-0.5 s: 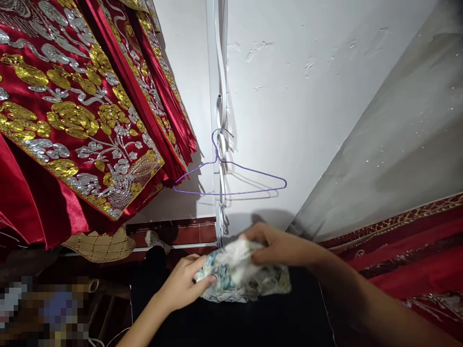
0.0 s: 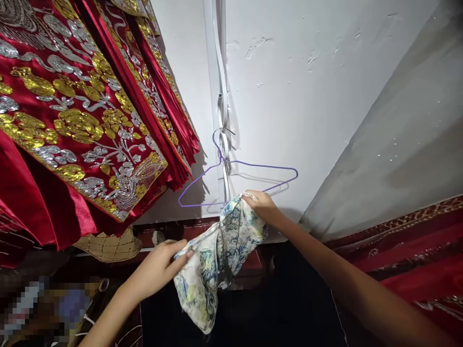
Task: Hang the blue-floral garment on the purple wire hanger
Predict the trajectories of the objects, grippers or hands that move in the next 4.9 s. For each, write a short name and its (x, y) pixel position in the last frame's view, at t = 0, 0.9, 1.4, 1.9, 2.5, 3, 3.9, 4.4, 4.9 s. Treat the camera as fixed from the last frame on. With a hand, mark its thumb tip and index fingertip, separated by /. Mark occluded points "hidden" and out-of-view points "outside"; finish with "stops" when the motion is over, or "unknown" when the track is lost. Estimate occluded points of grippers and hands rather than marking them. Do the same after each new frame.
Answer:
blue-floral garment: (219, 255) (239, 235) (237, 228) (234, 220) (216, 287) (223, 226) (221, 211) (228, 216) (230, 213)
purple wire hanger: (230, 175) (233, 173) (229, 172) (225, 170) (184, 231) (243, 177) (232, 173) stops
left hand: (189, 250)/(183, 259) (195, 195)/(193, 205) unknown
right hand: (243, 196)/(249, 203) (286, 194)/(290, 159) unknown

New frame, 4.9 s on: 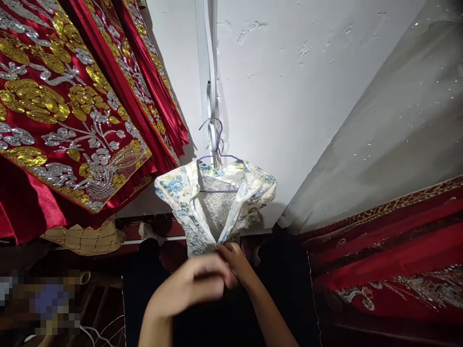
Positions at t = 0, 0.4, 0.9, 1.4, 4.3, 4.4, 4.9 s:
right hand: (215, 244)/(220, 258) (217, 243)/(221, 258) (218, 236)/(222, 250) (216, 245)/(221, 251) (234, 184)/(229, 192) (234, 184)/(231, 194) (227, 183)/(231, 197)

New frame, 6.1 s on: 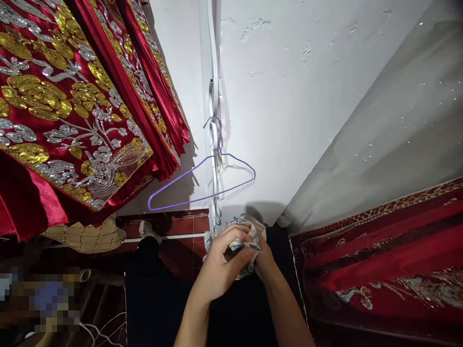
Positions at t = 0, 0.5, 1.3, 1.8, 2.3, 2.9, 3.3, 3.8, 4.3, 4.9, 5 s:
blue-floral garment: (237, 243) (234, 242) (214, 228) (232, 216) (227, 216) (224, 235) (190, 245) (217, 212) (229, 213) (214, 205) (214, 206)
purple wire hanger: (211, 173) (211, 173) (211, 173) (226, 166) (220, 165) (210, 178) (173, 221) (208, 151) (221, 171) stops
left hand: (251, 247)/(252, 248) (216, 258)/(217, 260) (177, 190)/(188, 178) (181, 177)/(184, 171) (172, 172)/(173, 176) (214, 181)/(222, 177) (166, 232)/(170, 240) (181, 199)/(181, 189) (222, 232)/(222, 233) (226, 239)/(228, 239) (225, 240)/(226, 235)
right hand: (245, 224)/(232, 230) (239, 206)/(235, 212) (241, 202)/(250, 212) (291, 181)/(288, 182) (282, 167)/(269, 170) (266, 263)/(253, 265) (243, 207)/(238, 189) (282, 155)/(272, 160) (299, 181)/(292, 181) (224, 244)/(226, 249) (225, 246)/(226, 251)

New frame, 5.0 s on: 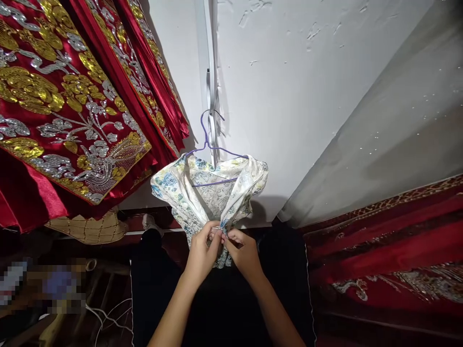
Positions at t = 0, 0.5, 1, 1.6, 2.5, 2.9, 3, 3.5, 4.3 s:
blue-floral garment: (212, 200) (223, 204) (217, 207) (239, 205) (209, 245) (216, 259) (213, 281) (162, 286) (180, 270)
left hand: (223, 233)/(223, 228) (213, 172)/(191, 175) (214, 175)/(198, 177) (197, 178)/(183, 171) (207, 211)/(213, 224) (214, 235)/(224, 224) (210, 253)/(223, 245) (159, 239)/(170, 241) (144, 259)/(151, 254)
right hand: (223, 238)/(224, 244) (224, 235)/(230, 244) (219, 180)/(215, 176) (321, 184)/(314, 190) (220, 202)/(220, 214) (217, 240)/(207, 224) (219, 236)/(208, 215) (196, 287)/(188, 273) (235, 284)/(221, 258)

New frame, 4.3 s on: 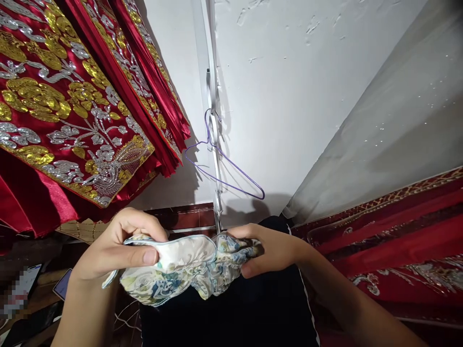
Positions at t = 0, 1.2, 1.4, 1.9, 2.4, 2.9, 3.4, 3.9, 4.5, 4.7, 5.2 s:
blue-floral garment: (190, 268) (205, 216) (196, 218) (218, 220) (236, 198) (226, 199) (190, 267) (211, 204) (219, 201) (212, 201) (215, 198)
purple wire hanger: (218, 164) (218, 164) (218, 164) (218, 164) (217, 156) (214, 147) (156, 219) (238, 160) (215, 160) stops
left hand: (155, 259)/(161, 254) (150, 199)/(150, 199) (143, 195)/(140, 198) (172, 221)/(172, 223) (177, 168)/(181, 166) (178, 160)/(189, 164) (163, 163)/(183, 169) (157, 197)/(170, 197) (204, 197)/(204, 203) (208, 206)/(205, 209) (200, 226)/(197, 226)
right hand: (245, 281)/(229, 256) (235, 168)/(236, 167) (222, 172)/(223, 165) (235, 169)/(249, 179) (256, 166)/(275, 171) (285, 126)/(275, 138) (226, 217)/(219, 182) (257, 194)/(272, 164) (255, 197)/(258, 181) (227, 206)/(227, 218) (222, 227)/(226, 240)

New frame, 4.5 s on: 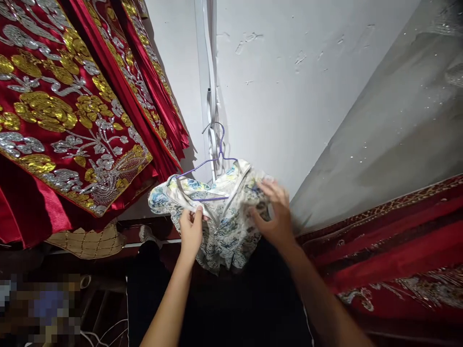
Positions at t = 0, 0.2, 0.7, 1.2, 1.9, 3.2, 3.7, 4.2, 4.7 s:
blue-floral garment: (216, 212) (209, 212) (212, 208) (213, 204) (212, 209) (228, 236) (225, 264) (223, 239) (215, 239)
left hand: (202, 207)/(201, 213) (205, 216)/(202, 219) (196, 237)/(193, 238) (209, 241)/(211, 250) (213, 238)/(219, 247) (185, 225)/(188, 230) (219, 242)/(220, 222) (182, 241)/(176, 254) (161, 237)/(167, 237)
right hand: (251, 208)/(254, 193) (224, 216)/(223, 229) (219, 238)/(222, 252) (214, 239)/(216, 250) (226, 171)/(222, 181) (227, 259)/(232, 274) (234, 234)/(214, 249) (243, 199)/(233, 190) (243, 199)/(246, 205)

